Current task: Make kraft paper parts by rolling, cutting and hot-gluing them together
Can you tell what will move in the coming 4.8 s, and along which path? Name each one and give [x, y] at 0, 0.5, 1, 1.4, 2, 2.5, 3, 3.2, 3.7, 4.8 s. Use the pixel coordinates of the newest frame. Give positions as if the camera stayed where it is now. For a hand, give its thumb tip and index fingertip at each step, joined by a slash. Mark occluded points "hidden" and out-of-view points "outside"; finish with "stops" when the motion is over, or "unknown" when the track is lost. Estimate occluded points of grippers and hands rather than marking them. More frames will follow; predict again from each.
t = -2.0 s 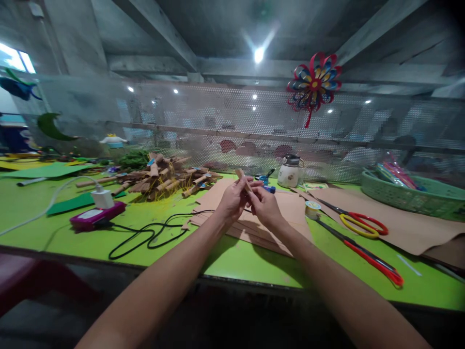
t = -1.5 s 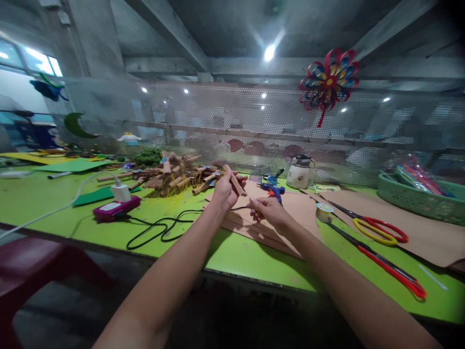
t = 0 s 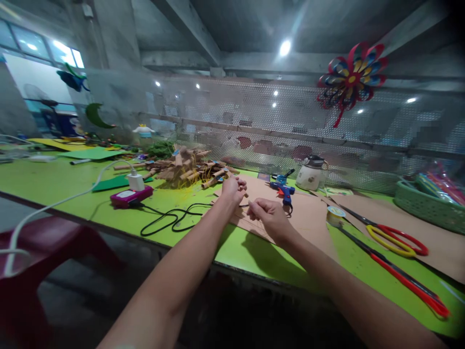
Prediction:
pleated kraft paper strip: [234, 182] [220, 180] [238, 178] [252, 173] [241, 180] [237, 183] [237, 180] [249, 178] [284, 194] [294, 207]
thin yellow string: [246, 201] [234, 212] [253, 214] [242, 220] [247, 206] [241, 207] [237, 215] [244, 216] [264, 255] [265, 257]
left hand: [235, 176]/[236, 177] [223, 173]/[222, 175] [239, 164]/[242, 167] [253, 164]/[261, 162] [243, 166]/[247, 170] [241, 175]/[238, 176] [241, 171]/[245, 171] [254, 171]/[263, 172] [283, 192]/[289, 202] [295, 207]/[298, 214]
right hand: [250, 203]/[250, 217] [244, 221]/[247, 237] [281, 192]/[281, 209] [255, 207]/[250, 191] [253, 206]/[252, 218] [247, 215]/[255, 225] [249, 225]/[258, 237] [275, 185]/[272, 204] [291, 177]/[281, 180] [323, 165]/[326, 174]

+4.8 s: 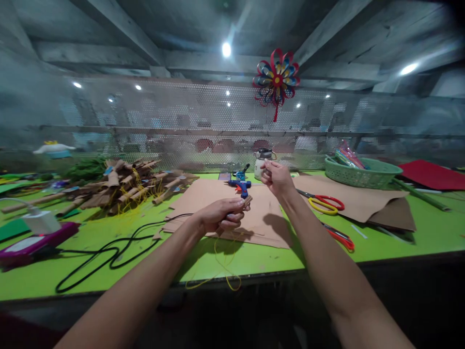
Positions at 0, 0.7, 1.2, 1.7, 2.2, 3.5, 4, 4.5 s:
pleated kraft paper strip: [243, 205] [233, 209] [226, 210] [224, 209] [226, 208] [188, 182] [171, 186] [174, 188]
thin yellow string: [224, 262] [255, 186] [252, 187] [252, 188] [257, 198] [195, 238] [189, 220] [230, 216]
left hand: [243, 204]/[247, 210] [237, 206]/[238, 213] [232, 208]/[230, 213] [230, 206]/[226, 211] [229, 207]/[227, 211] [183, 167]/[187, 169] [156, 168]/[167, 175] [164, 172]/[173, 179]
right hand: [263, 160]/[266, 168] [278, 159]/[278, 159] [279, 156]/[276, 156] [285, 152]/[283, 153] [289, 158]/[288, 158] [207, 199]/[204, 201] [200, 228]/[205, 242] [282, 220]/[288, 228]

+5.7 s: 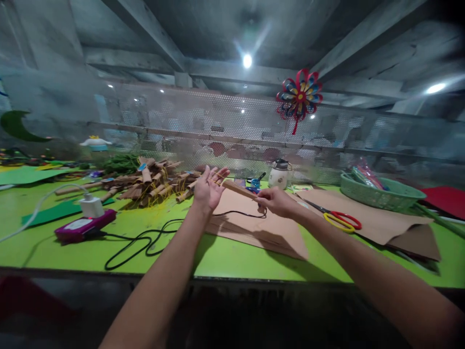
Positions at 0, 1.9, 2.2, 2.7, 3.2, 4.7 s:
pleated kraft paper strip: [241, 191] [263, 219] [252, 213] [252, 217] [250, 225] [250, 222]
thin yellow string: [224, 219] [211, 215] [236, 217] [275, 220] [282, 230] [262, 223]
left hand: [211, 169]/[218, 170] [150, 183]/[140, 183] [257, 209]/[252, 201] [256, 225]/[252, 226] [257, 226]/[250, 229] [256, 223]/[252, 225]
right hand: [255, 201]/[257, 207] [283, 225]/[283, 228] [262, 218]/[264, 222] [292, 223]/[294, 227] [320, 221]/[318, 220] [266, 209]/[264, 213]

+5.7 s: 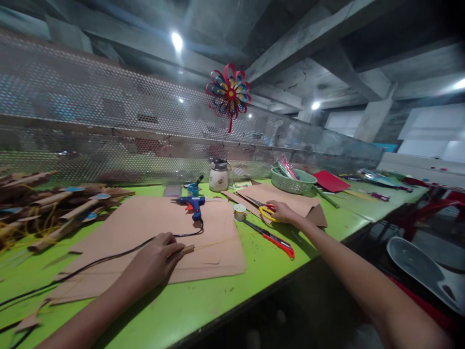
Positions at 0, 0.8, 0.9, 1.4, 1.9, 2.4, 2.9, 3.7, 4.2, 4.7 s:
pleated kraft paper strip: [180, 252] [180, 250] [180, 249] [181, 250] [181, 251] [181, 251] [171, 252] [167, 249] [170, 247] [170, 246]
scissors with red and yellow handles: [264, 209] [273, 224] stops
large kraft paper sheet: [285, 200] [285, 200] [279, 199] [281, 182] [280, 167] [271, 195] [269, 197] [269, 197] [268, 195] [270, 192]
right hand: [271, 216]/[266, 205] [281, 215]/[280, 218] [280, 215]/[279, 210] [293, 187]/[294, 189] [294, 180]/[294, 181] [283, 207]/[284, 209] [263, 211]/[265, 210] [268, 214]/[269, 211] [273, 215]/[276, 214] unknown

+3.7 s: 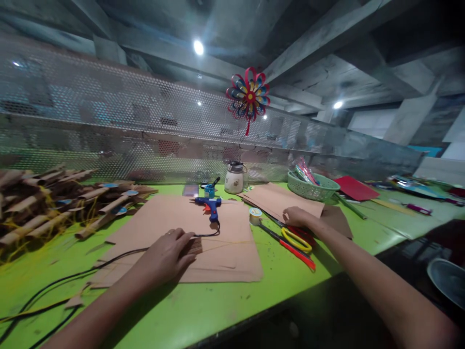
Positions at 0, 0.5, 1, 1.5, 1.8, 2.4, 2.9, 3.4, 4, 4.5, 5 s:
pleated kraft paper strip: [187, 247] [190, 244] [191, 244] [192, 244] [193, 244] [194, 246] [194, 247] [195, 250] [192, 254] [191, 257] [186, 262]
large kraft paper sheet: [285, 202] [285, 200] [287, 196] [289, 192] [292, 187] [285, 203] [286, 202] [286, 202] [288, 206] [290, 205] [291, 200]

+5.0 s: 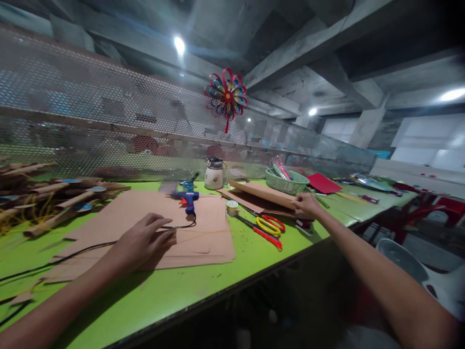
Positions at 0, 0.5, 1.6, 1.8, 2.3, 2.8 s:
large kraft paper sheet: [266, 194] [269, 192] [310, 229] [307, 231] [264, 187] [118, 229]
right hand: [291, 204]/[296, 207] [298, 201]/[300, 206] [298, 255]/[296, 259] [297, 272]/[292, 275] [305, 268]/[301, 261] [234, 240]/[234, 223]

